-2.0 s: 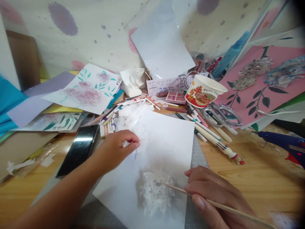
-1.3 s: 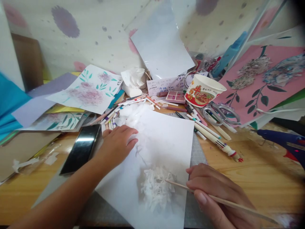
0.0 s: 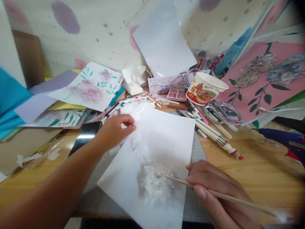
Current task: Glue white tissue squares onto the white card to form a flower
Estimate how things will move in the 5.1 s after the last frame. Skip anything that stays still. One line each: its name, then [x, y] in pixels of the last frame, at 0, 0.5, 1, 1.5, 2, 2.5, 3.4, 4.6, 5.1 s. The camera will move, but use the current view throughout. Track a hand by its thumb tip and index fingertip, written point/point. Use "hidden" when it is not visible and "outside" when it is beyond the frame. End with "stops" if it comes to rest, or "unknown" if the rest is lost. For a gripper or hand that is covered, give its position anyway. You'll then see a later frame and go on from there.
wooden craft stick: [222, 196] [208, 192] [220, 199] [199, 208] [193, 200] [197, 199] [202, 197] [193, 199] [203, 197]
white tissue square: [135, 131] [156, 174] [164, 174] [166, 179] hidden hidden hidden hidden hidden
left hand: [134, 125]/[132, 128] [149, 167]/[146, 174] [155, 172]/[154, 180] [156, 179]/[159, 188] [150, 189]/[163, 188] [148, 185]/[156, 175] [150, 190]/[158, 183] [147, 190]/[157, 191] [115, 124]/[119, 123]
right hand: [197, 186]/[188, 182] [190, 186]/[182, 188] [194, 191]/[186, 195] [178, 188]/[171, 193] [182, 188]/[176, 195] [178, 188]/[175, 194] [181, 187]/[174, 191] [178, 199]/[174, 199] unknown

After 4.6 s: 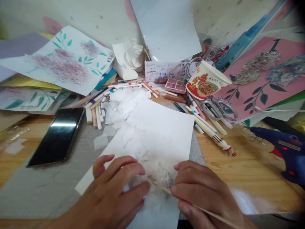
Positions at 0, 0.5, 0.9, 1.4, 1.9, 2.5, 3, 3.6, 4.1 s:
wooden craft stick: [198, 207] [210, 206] [222, 205] [238, 203] [216, 206] [203, 220] [212, 216] [169, 200] [165, 198]
white tissue square: hidden hidden [115, 113] [151, 178] [153, 170] [155, 175] [155, 182] hidden hidden
left hand: [141, 192]/[152, 193] [104, 115]/[109, 114] [119, 112]/[120, 116] [138, 182]/[139, 187] [141, 174]/[140, 186] [143, 180]/[144, 192] [144, 192]/[142, 204] [148, 188]/[146, 196] [144, 195]/[154, 201]

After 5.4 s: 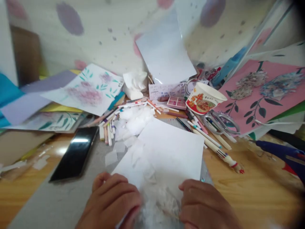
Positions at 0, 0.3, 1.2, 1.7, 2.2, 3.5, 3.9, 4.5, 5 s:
wooden craft stick: [168, 212] hidden hidden [202, 224] [220, 228] [189, 199] [164, 170] [173, 168] [172, 171]
white tissue square: hidden hidden hidden hidden [141, 137] [158, 196] hidden hidden hidden
left hand: [133, 195]/[141, 198] [127, 143]/[129, 133] [136, 123]/[136, 120] [135, 141]/[141, 137] [140, 134]/[139, 138] [146, 206]/[155, 203] [145, 204]/[151, 202] [148, 214]/[157, 210] [147, 214]/[156, 212]

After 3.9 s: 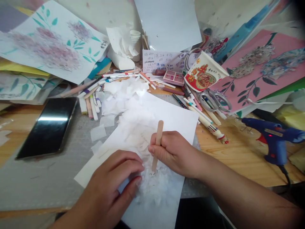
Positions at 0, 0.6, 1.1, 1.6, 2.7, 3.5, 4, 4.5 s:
wooden craft stick: [158, 145] [168, 142] [167, 145] [171, 146] [189, 168] [213, 152] [183, 148] [183, 148]
blue hot glue gun: [274, 135] [274, 135] [274, 135] [274, 135] [274, 135] [274, 135] [271, 135] [281, 147]
left hand: [138, 176]/[144, 174] [141, 184]/[150, 180] [139, 184]/[149, 181] [141, 189]/[153, 181] [142, 188]/[152, 178] [141, 192]/[154, 180] unknown
right hand: [147, 147]/[157, 159] [159, 140]/[163, 150] [157, 144]/[167, 157] [159, 147]/[169, 160] [173, 172]/[174, 183] [198, 151]/[187, 143] [302, 143]/[294, 141] [247, 145]/[249, 138]

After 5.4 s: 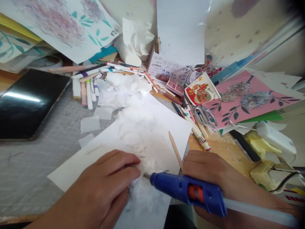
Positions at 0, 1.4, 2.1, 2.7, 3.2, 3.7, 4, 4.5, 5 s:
wooden craft stick: [177, 153] [177, 153] [177, 153] [177, 153] [177, 153] [182, 152] [170, 192] [185, 159] [176, 171]
blue hot glue gun: [189, 190] [201, 193] [273, 226] [257, 157] [253, 157] stops
left hand: [127, 180]/[146, 176] [126, 178]/[144, 171] [148, 172]/[147, 177] [150, 180]/[174, 182] [161, 167]/[162, 175] [183, 161]/[186, 169] [170, 150]/[168, 154] [156, 169]/[169, 169] unknown
right hand: [191, 195]/[192, 196] [200, 197]/[192, 194] [216, 199]/[213, 191] [237, 156]/[241, 161] [207, 176]/[207, 169] [194, 164]/[185, 161] [199, 183]/[190, 187] [204, 168]/[196, 170] [196, 170]/[188, 173]

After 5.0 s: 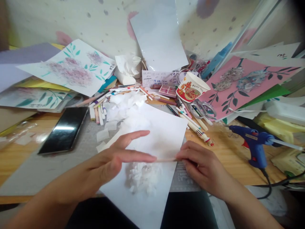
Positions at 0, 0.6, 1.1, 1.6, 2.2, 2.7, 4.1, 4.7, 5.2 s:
wooden craft stick: [167, 160] [164, 158] [177, 142] [175, 128] [182, 123] [162, 112] [194, 117] [198, 107] [183, 111]
right hand: [186, 158]/[175, 160] [185, 157]/[174, 158] [193, 144]/[184, 141] [185, 135]/[179, 130] [190, 137]/[185, 131] [170, 137]/[164, 130] [201, 132]/[197, 134] [190, 122]/[190, 108] [179, 118]/[176, 112]

